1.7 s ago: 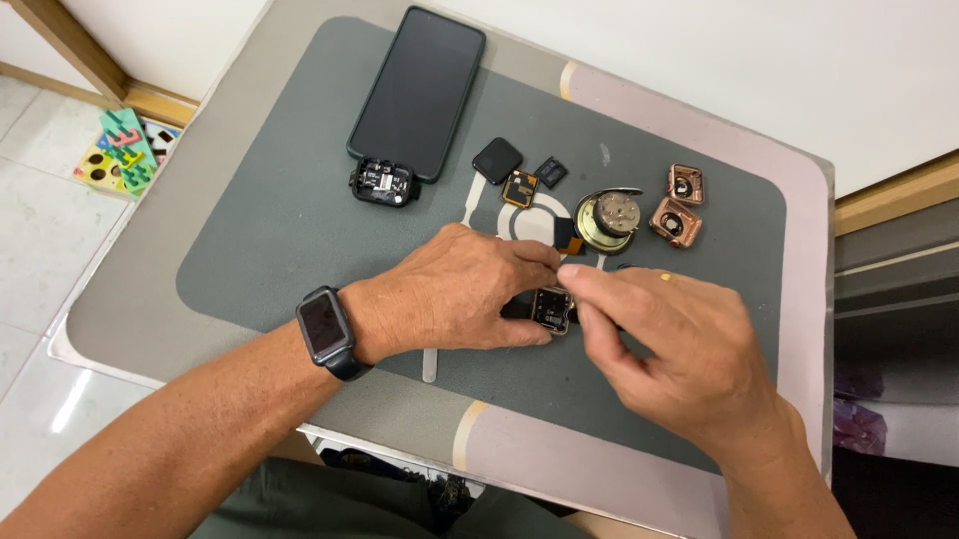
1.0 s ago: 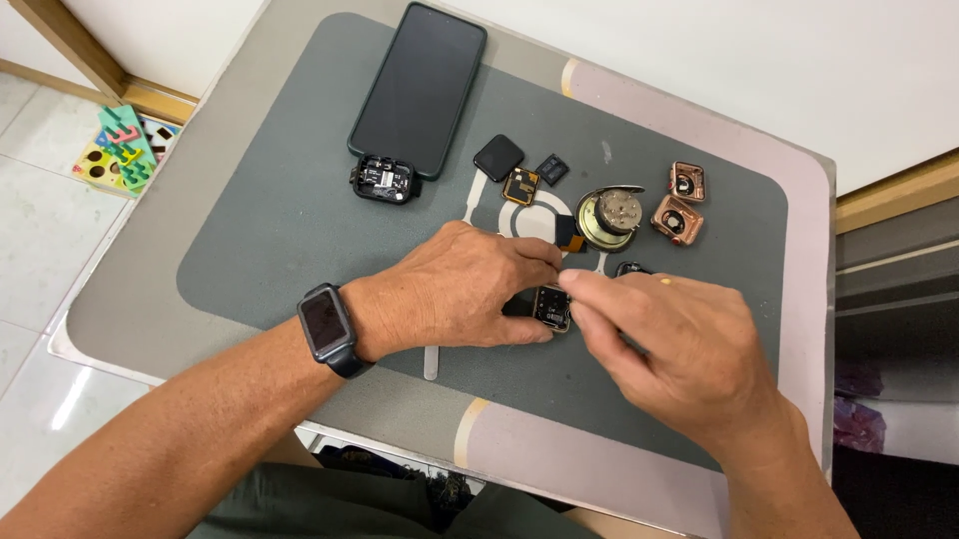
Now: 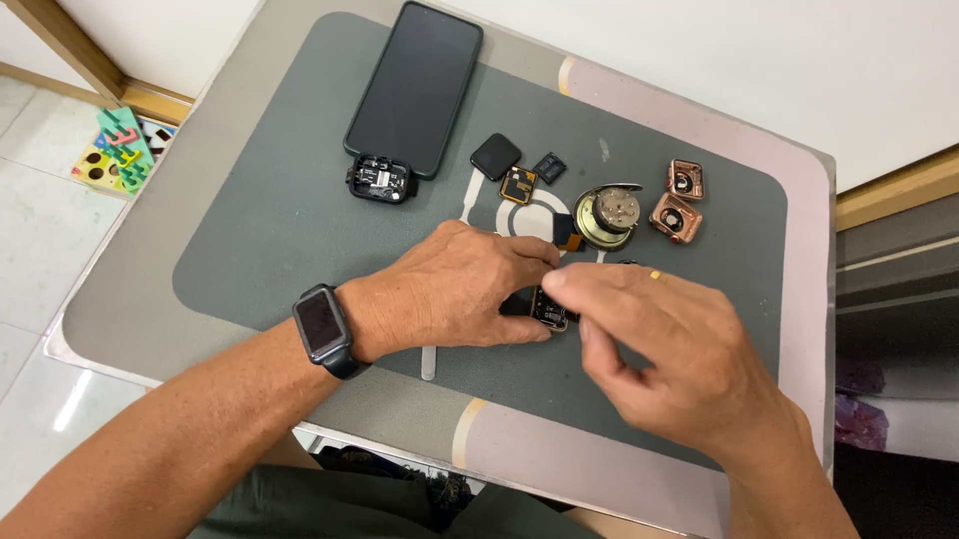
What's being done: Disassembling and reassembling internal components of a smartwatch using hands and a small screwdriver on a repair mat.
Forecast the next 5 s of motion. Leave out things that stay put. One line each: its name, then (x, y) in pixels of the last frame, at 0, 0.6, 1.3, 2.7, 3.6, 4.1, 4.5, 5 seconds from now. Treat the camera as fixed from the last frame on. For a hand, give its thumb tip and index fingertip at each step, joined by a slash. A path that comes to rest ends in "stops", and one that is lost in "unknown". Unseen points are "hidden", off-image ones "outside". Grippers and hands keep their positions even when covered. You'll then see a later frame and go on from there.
black precision screwdriver: (574, 316) hidden hidden (598, 307) stops
right hand: (595, 303)/(558, 285) (584, 294)/(573, 278) (590, 300)/(557, 288) (598, 287)/(586, 257) (601, 310)/(581, 256) (603, 307)/(590, 252) (605, 312)/(583, 254) (604, 304)/(591, 249)

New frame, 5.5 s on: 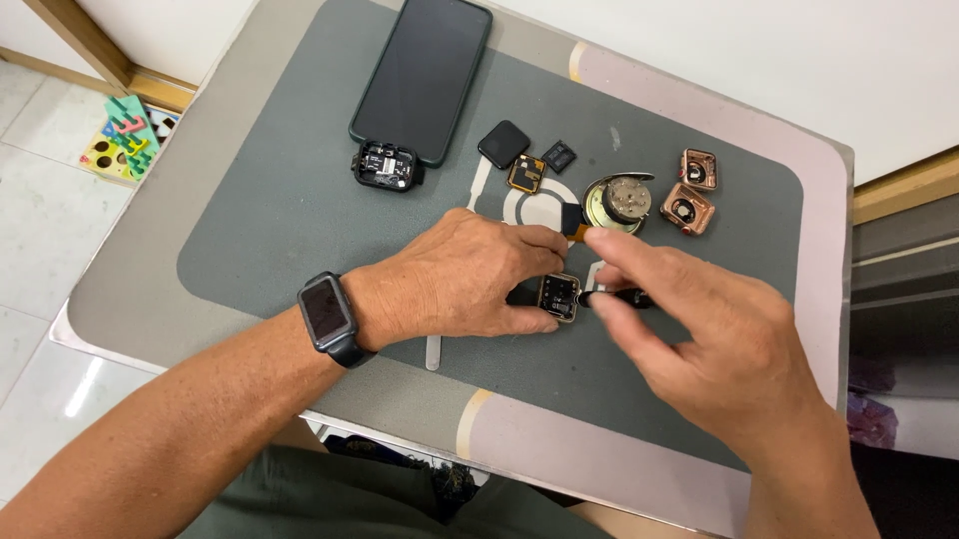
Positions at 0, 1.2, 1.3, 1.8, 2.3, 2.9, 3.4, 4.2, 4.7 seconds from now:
black precision screwdriver: (614, 298) (624, 293) (623, 293) (655, 276) (642, 287) (636, 289) (622, 294) (649, 284) (647, 286)
right hand: (607, 290)/(601, 239) (615, 281)/(610, 225) (625, 303)/(602, 229) (640, 273)/(644, 206) (634, 281)/(617, 219) (632, 284)/(615, 222) (606, 295)/(603, 236) (628, 279)/(628, 212) (630, 271)/(629, 215)

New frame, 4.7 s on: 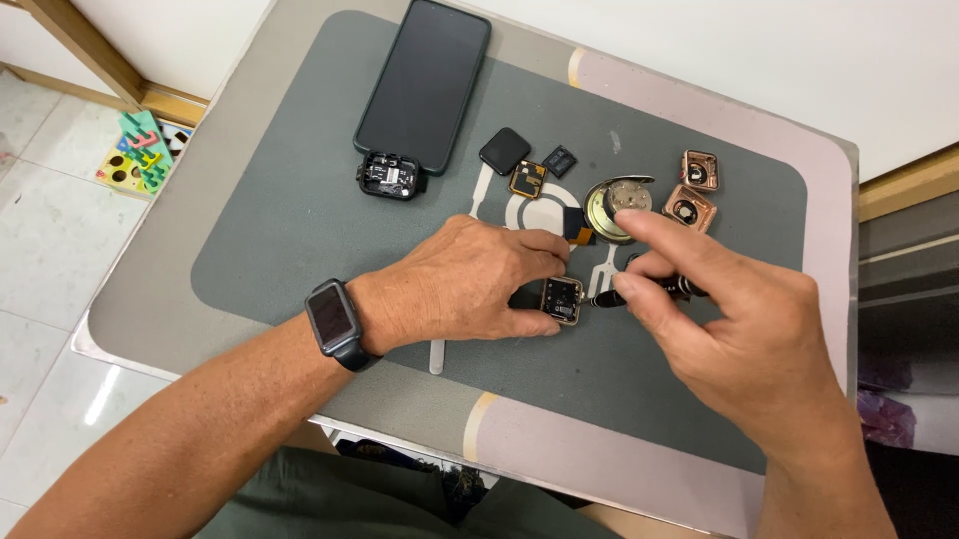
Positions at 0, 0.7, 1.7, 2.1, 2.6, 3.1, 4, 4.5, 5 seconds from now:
black precision screwdriver: (649, 289) (745, 235) (799, 199) (816, 196) (844, 187) (779, 230) (631, 274) (622, 275) (632, 273)
left hand: (555, 325)/(559, 275) (557, 325)/(564, 263) (648, 206)/(651, 195) (660, 196)/(656, 196) (628, 190)/(597, 184) (614, 218)/(613, 214) (556, 342)/(560, 271) (551, 335)/(569, 271) (550, 336)/(565, 274)
right hand: (632, 274)/(630, 219) (745, 205)/(788, 140) (799, 182)/(842, 101) (829, 173)/(877, 93) (853, 164)/(907, 91) (759, 236)/(780, 146) (614, 249)/(639, 203) (602, 252)/(626, 209) (604, 253)/(623, 209)

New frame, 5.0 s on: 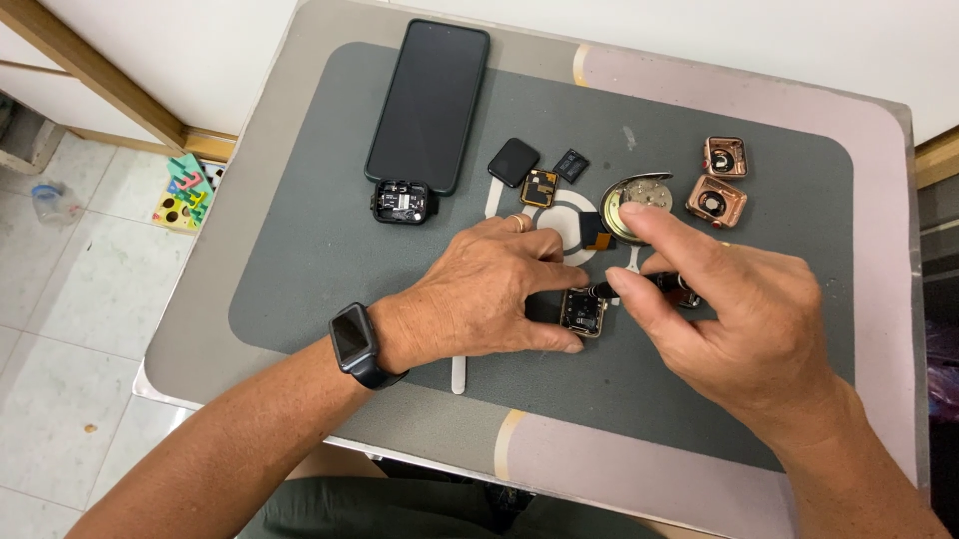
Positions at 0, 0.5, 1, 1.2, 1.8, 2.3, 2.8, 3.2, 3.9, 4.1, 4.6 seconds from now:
black precision screwdriver: (652, 283) (647, 285) (635, 279) (587, 270) (600, 259) (603, 263) (631, 271) (610, 276) (606, 267) (592, 252) (589, 279)
left hand: (576, 348)/(586, 283) (576, 349)/(586, 289) (574, 347)/(586, 289) (569, 346)/(583, 299) (572, 344)/(577, 299) (570, 346)/(568, 308) (567, 344)/(585, 275) (581, 340)/(581, 288) stops
right hand: (621, 262)/(634, 218) (617, 263)/(629, 219) (619, 260)/(608, 215) (586, 254)/(553, 231) (587, 253)/(546, 221) (600, 250)/(561, 242) (601, 261)/(637, 292) (627, 270)/(592, 290) (593, 261)/(559, 247) (578, 233)/(584, 232) (608, 278)/(501, 230)

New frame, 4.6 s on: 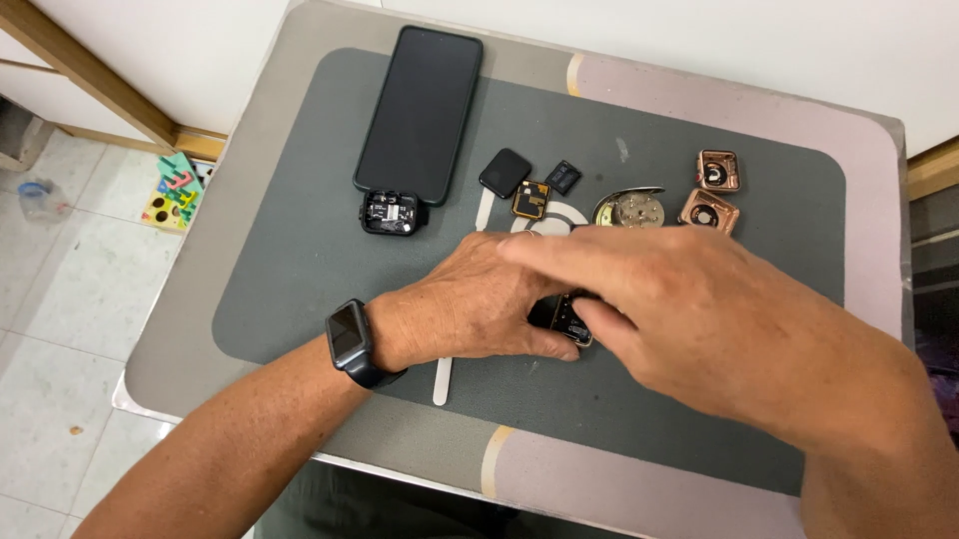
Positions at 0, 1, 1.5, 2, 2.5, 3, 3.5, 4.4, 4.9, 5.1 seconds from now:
black precision screwdriver: (578, 296) (583, 294) (586, 289) (589, 285) (600, 284) (611, 282) hidden hidden (631, 308) (620, 306)
open gold smartwatch body with black internals: (572, 320) (571, 318) (571, 320) (570, 319) (572, 319) (574, 318) (571, 323) (578, 337) (581, 344) (583, 343)
left hand: (569, 355)/(569, 301) (568, 352)/(557, 301) (571, 353)/(555, 308) (567, 350)/(551, 303) (572, 353)/(570, 305) (564, 356)/(586, 283) (567, 350)/(556, 306) (530, 354)/(500, 320) (569, 370)/(585, 325) (575, 372)/(574, 327)
right hand: (598, 295)/(489, 245) (590, 301)/(507, 247) (558, 258)/(544, 237) (602, 278)/(519, 250) (573, 252)/(590, 263) (625, 281)/(567, 274) (555, 282)/(491, 218) (595, 275)/(571, 239) (597, 285)/(586, 247) (628, 300)/(577, 249)

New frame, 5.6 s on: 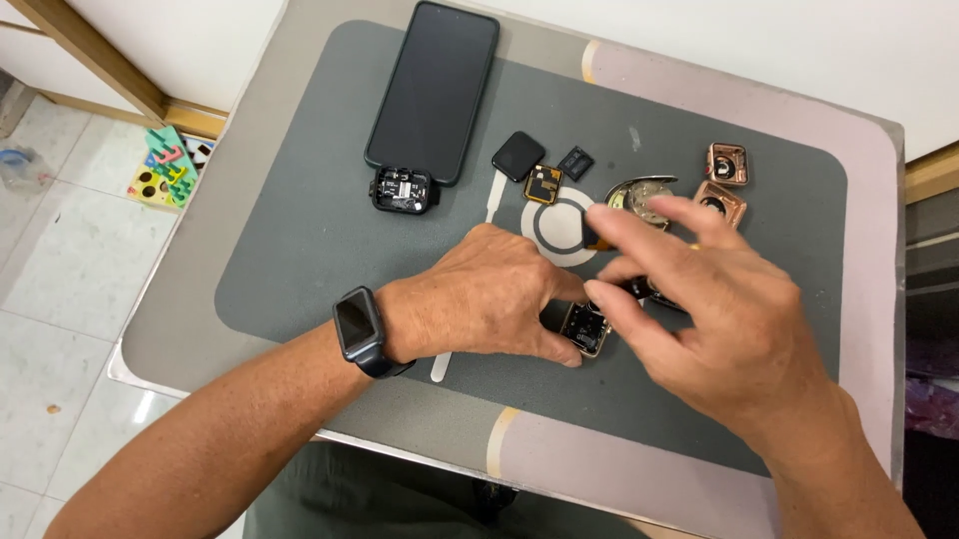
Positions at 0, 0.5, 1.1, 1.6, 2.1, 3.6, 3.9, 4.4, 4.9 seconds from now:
left hand: (576, 359)/(574, 316) (571, 359)/(572, 314) (570, 360)/(573, 314) (568, 360)/(579, 308) (570, 354)/(598, 280) (573, 358)/(569, 314) (573, 356)/(562, 318) (574, 358)/(572, 314) (569, 355)/(573, 312)
right hand: (603, 268)/(602, 219) (602, 270)/(620, 208) (608, 262)/(615, 222) (629, 277)/(603, 218) (619, 277)/(605, 217) (608, 277)/(588, 239) (623, 290)/(584, 238) (603, 267)/(601, 236) (615, 287)/(582, 237)

